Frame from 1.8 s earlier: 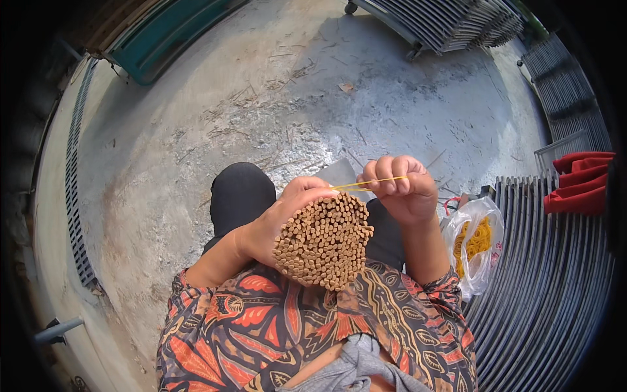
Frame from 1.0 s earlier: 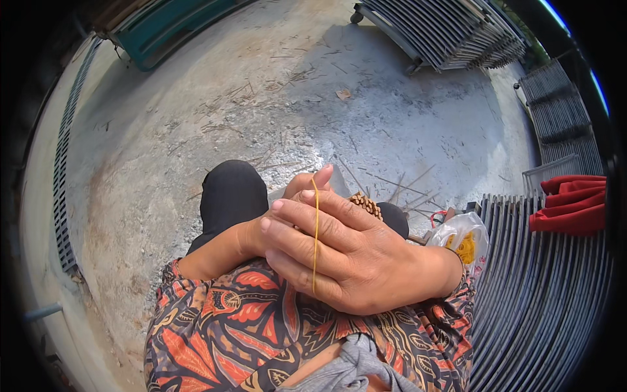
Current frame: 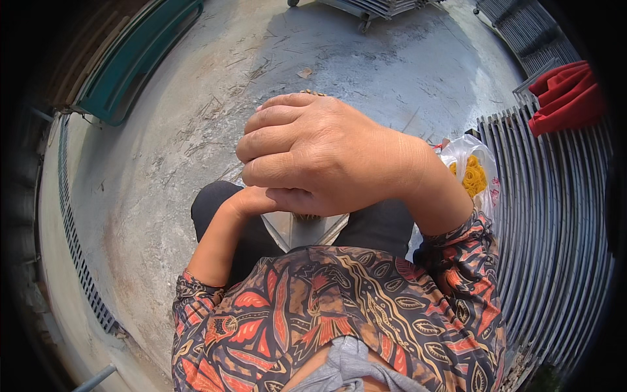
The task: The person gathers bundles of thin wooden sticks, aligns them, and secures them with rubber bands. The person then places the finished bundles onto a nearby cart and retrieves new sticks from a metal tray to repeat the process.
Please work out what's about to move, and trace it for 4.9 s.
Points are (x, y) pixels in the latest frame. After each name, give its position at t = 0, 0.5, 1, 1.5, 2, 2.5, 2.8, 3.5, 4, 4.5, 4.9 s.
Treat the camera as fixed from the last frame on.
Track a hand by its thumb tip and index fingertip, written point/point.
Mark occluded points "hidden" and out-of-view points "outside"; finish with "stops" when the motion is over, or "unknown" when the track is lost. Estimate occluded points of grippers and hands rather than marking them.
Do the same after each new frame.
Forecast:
bundle of thin wooden sticks: (308, 211) (296, 153) (302, 149) (309, 144) (317, 149) (318, 149) (319, 147) (302, 164) (328, 143) (324, 137) (317, 134)
yellow rubber band: (312, 179) (323, 173) (331, 170) (340, 166) hidden hidden hidden hidden hidden hidden hidden
yellow rubber band: hidden hidden hidden hidden hidden (369, 97) (384, 122) (284, 133) hidden hidden hidden
left hand: (304, 207)/(312, 167) (302, 182)/(292, 131) unknown
right hand: (278, 191)/(269, 177) (462, 107)/(464, 95) (459, 183)/(461, 182) (483, 172)/(483, 171) (336, 108)/(335, 102) (368, 107)/(369, 99) (423, 107)/(356, 61) (311, 164)/(286, 149) (354, 185)/(383, 79) (323, 203)/(333, 140) (314, 202)/(324, 151)

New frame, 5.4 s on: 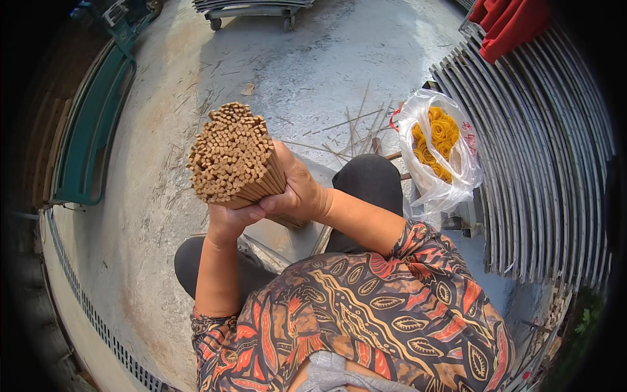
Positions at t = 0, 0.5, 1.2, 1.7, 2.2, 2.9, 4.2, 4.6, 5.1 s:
bundle of thin wooden sticks: (243, 165) (237, 184) (239, 182) (233, 177) (228, 183) (239, 182) (240, 225) (255, 176) (268, 152)
yellow rubber band: hidden (290, 195) (294, 190) (288, 199) (251, 233) hidden hidden (250, 231) hidden
yellow rubber band: hidden hidden hidden hidden (334, 101) hidden (221, 186) (246, 185) (268, 175)
left hand: (263, 212)/(238, 151) (191, 215)/(179, 143) (195, 226)/(190, 134) (197, 214)/(206, 141) (227, 226)/(201, 115) (240, 226)/(228, 133) (279, 204)/(219, 128) (205, 164)/(229, 135) (285, 213)/(254, 169)
right hand: (261, 214)/(249, 137) (432, 112)/(432, 110) (449, 132)/(450, 132) (454, 133)/(455, 133) (346, 96)/(344, 95) (247, 105)/(237, 101) (259, 209)/(227, 205) (234, 231)/(147, 194) (283, 212)/(271, 154)

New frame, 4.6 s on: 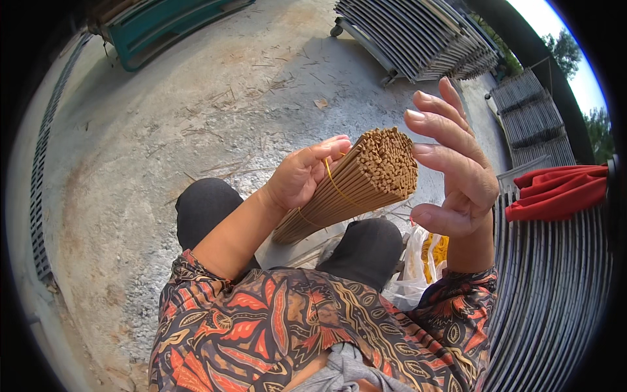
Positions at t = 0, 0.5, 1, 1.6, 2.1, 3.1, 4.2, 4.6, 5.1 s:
bundle of thin wooden sticks: (348, 184) (344, 172) (349, 170) (182, 112) (243, 125) (400, 155) (359, 176) (362, 178) (365, 181)
yellow rubber band: (306, 219) hidden hidden hidden (55, 162) (313, 220) hidden hidden hidden
yellow rubber band: (335, 184) (329, 187) (333, 186) (162, 103) (97, 142) hidden hidden hidden hidden
left hand: (327, 144)/(348, 140) (319, 224)/(316, 173) (316, 224)/(316, 194) (168, 138)/(191, 92) (110, 165)/(122, 126) (370, 209)/(365, 137) (315, 231)/(336, 148) (320, 222)/(342, 150) (319, 208)/(341, 155)
right hand: (413, 220)/(411, 154) (327, 223)/(340, 174) (304, 224)/(313, 189) (224, 171)/(225, 77) (345, 185)/(361, 154) (384, 198)/(369, 158) (374, 212)/(367, 159) (382, 211)/(376, 163) (388, 211)/(379, 168)

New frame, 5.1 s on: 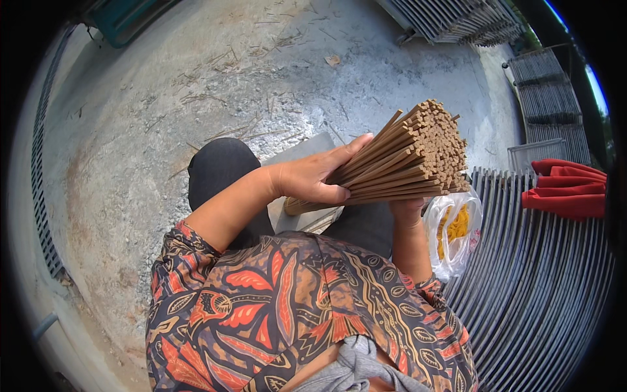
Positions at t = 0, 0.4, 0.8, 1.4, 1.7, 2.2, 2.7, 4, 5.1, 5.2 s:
bundle of thin wooden sticks: (394, 165) (396, 170) (401, 176) (404, 180) (404, 180) (404, 179) (404, 175) (407, 180) (429, 211) (430, 212)
left hand: (343, 195)/(368, 134) (341, 193)/(372, 141) (350, 199)/(376, 150) (364, 200)/(381, 156) (361, 198)/(381, 155) (369, 209)/(384, 154) (372, 217)/(388, 153) (383, 231)/(390, 131) (410, 255)/(431, 168) (409, 255)/(431, 168)
right hand: (418, 203)/(407, 147) (420, 204)/(412, 147) (427, 206)/(412, 154) (429, 204)/(414, 160) (429, 200)/(414, 159) (429, 203)/(414, 157) (427, 194)/(409, 159) (390, 218)/(418, 163) (423, 259)/(418, 171) (423, 259)/(418, 171)

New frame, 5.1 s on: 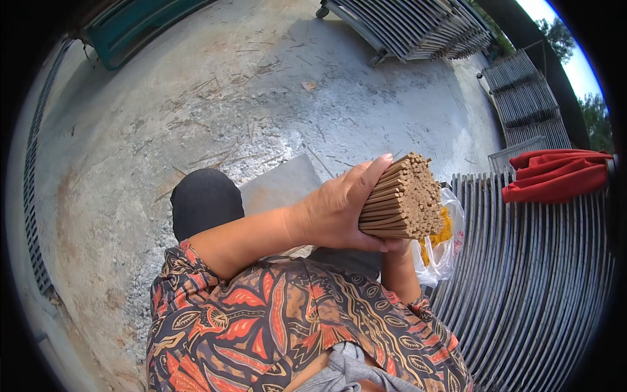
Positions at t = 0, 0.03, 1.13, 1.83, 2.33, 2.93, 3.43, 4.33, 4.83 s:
bundle of thin wooden sticks: (397, 201) (397, 201) (336, 218) (345, 211) (298, 235) hidden hidden (270, 265) (262, 263)
left hand: (384, 248)/(388, 154) (383, 248)/(388, 154) (331, 260)/(341, 183) (340, 254)/(343, 177) (266, 160)/(327, 174) unknown
right hand: (397, 248)/(384, 168) (396, 248)/(384, 168) (319, 284)/(383, 181) (328, 266)/(388, 168) (307, 315)/(351, 176) (346, 210)/(331, 190) (336, 202)/(331, 193) (313, 204)/(294, 185) (314, 217)/(312, 206)

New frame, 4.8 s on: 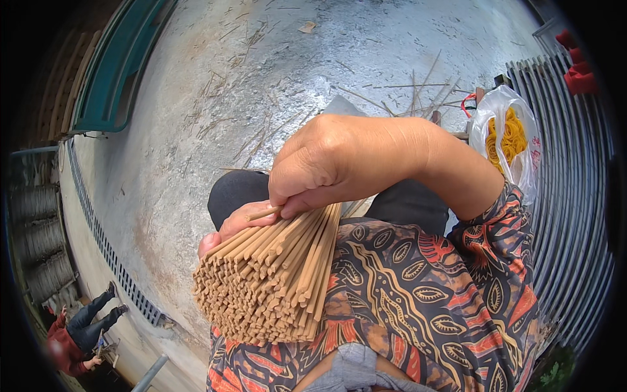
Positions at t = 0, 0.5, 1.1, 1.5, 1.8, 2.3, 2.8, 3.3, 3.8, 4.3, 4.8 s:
bundle of thin wooden sticks: (266, 277) (275, 272) (275, 270) (289, 242) (308, 159) (337, 202) (285, 245) (304, 223) (306, 226) (312, 232) (334, 239)
left hand: (214, 254)/(252, 225) (232, 227)/(273, 202) (221, 219)/(282, 194) (243, 184)/(291, 161) (337, 216)/(287, 120) (347, 218)/(295, 134) (294, 235)/(242, 154) (247, 212)/(235, 147) (250, 186)/(266, 135) (258, 170)/(311, 146) (298, 257)/(291, 113)
right hand: (295, 219)/(290, 206) (299, 215)/(287, 207) (352, 297)/(283, 190) (326, 285)/(270, 176) (334, 249)/(306, 109) (359, 286)/(336, 121) (342, 331)/(310, 147) (503, 131)/(503, 126) (505, 135)/(507, 135) (522, 132)/(523, 132) (359, 133)/(353, 122)

